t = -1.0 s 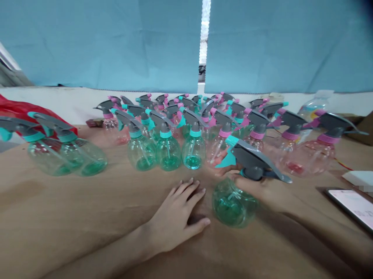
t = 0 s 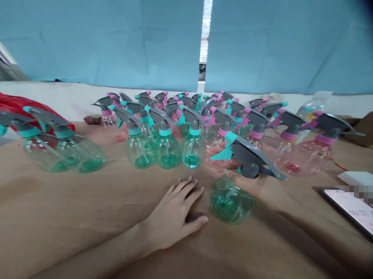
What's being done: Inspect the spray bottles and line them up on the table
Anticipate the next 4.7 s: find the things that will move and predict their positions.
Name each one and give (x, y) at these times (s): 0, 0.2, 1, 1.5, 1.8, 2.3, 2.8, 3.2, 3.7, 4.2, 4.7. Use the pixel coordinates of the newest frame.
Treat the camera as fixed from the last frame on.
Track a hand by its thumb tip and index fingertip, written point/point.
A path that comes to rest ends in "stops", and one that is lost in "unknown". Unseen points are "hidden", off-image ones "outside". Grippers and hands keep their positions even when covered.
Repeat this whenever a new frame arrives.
green spray bottle with grey and teal trigger: (235, 187) (235, 187) (234, 188) (236, 189) (234, 188) (235, 187) (235, 186) (234, 185) (235, 186) (232, 187) (176, 195)
left hand: (207, 221)/(204, 190) (207, 221)/(204, 190) (207, 221)/(204, 191) (207, 221)/(204, 191) (206, 221)/(204, 191) (207, 220)/(204, 190) (207, 220)/(205, 190) (206, 220)/(205, 191) (206, 220)/(205, 190) (206, 218)/(205, 190) (179, 231)/(168, 185)
right hand: (222, 168)/(221, 167) (219, 167)/(222, 168) (224, 167)/(224, 167) (227, 170)/(223, 168) (225, 171)/(224, 169) (223, 168)/(226, 168) (224, 169)/(226, 167) (222, 170)/(219, 162) (228, 172)/(223, 165) (221, 172)/(216, 163) (149, 180)/(151, 160)

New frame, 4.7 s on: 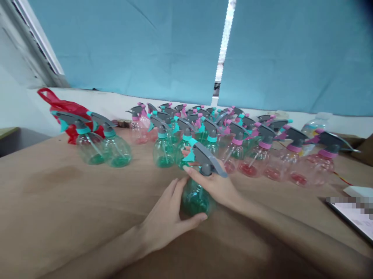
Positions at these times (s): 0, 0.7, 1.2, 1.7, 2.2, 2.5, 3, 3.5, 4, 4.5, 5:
green spray bottle with grey and teal trigger: (197, 188) (137, 172) (140, 156) (142, 151) (140, 150) (139, 145) stops
green spray bottle with grey and teal trigger: (164, 148) (164, 148) (163, 149) (163, 150) (161, 156) (167, 173) (214, 201) (240, 194) (240, 188) (246, 192) (243, 188)
left hand: (203, 214)/(193, 178) (137, 180)/(128, 162) (140, 160)/(129, 147) (144, 153)/(132, 139) (141, 153)/(131, 140) (162, 184)/(152, 159) (224, 226)/(216, 187) (255, 221)/(235, 185) (229, 220)/(222, 181) (227, 215)/(223, 181) (227, 214)/(221, 183)
right hand: (186, 169)/(185, 156) (135, 160)/(139, 145) (155, 126)/(165, 119) (155, 127)/(165, 131) (153, 130)/(164, 137) (156, 146)/(170, 153) (224, 199)/(220, 172) (243, 170)/(236, 160) (238, 162)/(231, 157) (243, 161)/(243, 166) (240, 163)/(235, 153)

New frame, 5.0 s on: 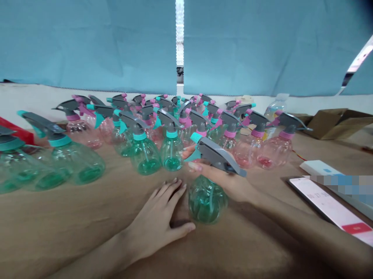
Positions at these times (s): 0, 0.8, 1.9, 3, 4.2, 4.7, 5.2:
right hand: (193, 169)/(186, 156) (194, 170)/(188, 156) (193, 169)/(189, 168) (192, 169)/(187, 157) (196, 171)/(195, 171) stops

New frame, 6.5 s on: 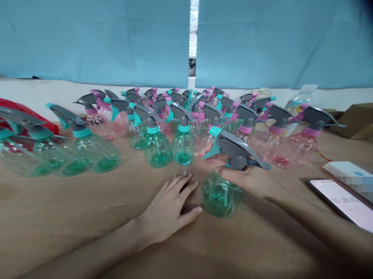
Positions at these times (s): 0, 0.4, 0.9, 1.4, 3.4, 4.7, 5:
right hand: (221, 170)/(205, 161) (213, 168)/(199, 151) (210, 165)/(197, 148) (211, 167)/(195, 147) (216, 166)/(207, 165) (214, 163)/(217, 163) (215, 162)/(216, 160)

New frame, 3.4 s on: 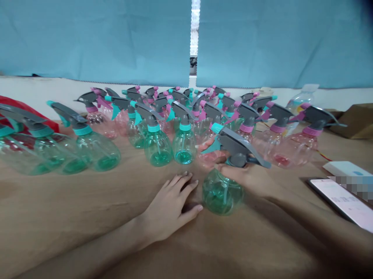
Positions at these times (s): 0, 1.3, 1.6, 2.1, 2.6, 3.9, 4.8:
green spray bottle with grey and teal trigger: (225, 182) (222, 180) (223, 180) (222, 180) (226, 184) (121, 159) (128, 148)
green spray bottle with grey and teal trigger: (158, 143) (158, 143) (158, 143) (158, 143) (158, 143) (147, 148) (154, 154)
left hand: (201, 208)/(199, 183) (201, 208)/(199, 185) (201, 208)/(199, 184) (201, 208)/(198, 185) (200, 208)/(199, 184) (125, 165)/(109, 145) (133, 152)/(116, 132)
right hand: (218, 165)/(209, 163) (216, 162)/(218, 161) (216, 161)/(218, 159) (219, 164)/(220, 158) (222, 169)/(212, 160) (135, 126)/(146, 116) (143, 122)/(150, 123)

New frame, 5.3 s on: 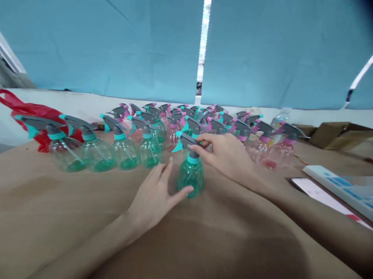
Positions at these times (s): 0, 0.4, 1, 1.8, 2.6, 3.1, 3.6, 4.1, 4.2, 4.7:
green spray bottle with grey and teal trigger: (191, 174) (221, 184) (232, 184) (234, 178) stops
left hand: (189, 186)/(175, 155) (221, 202)/(210, 169) (232, 208)/(220, 173) (221, 208)/(210, 181) unknown
right hand: (193, 146)/(196, 148) (229, 172)/(225, 158) (227, 161)/(229, 157) (226, 157)/(225, 155) (224, 159)/(221, 156) (224, 158)/(217, 152) (225, 158)/(218, 151) unknown

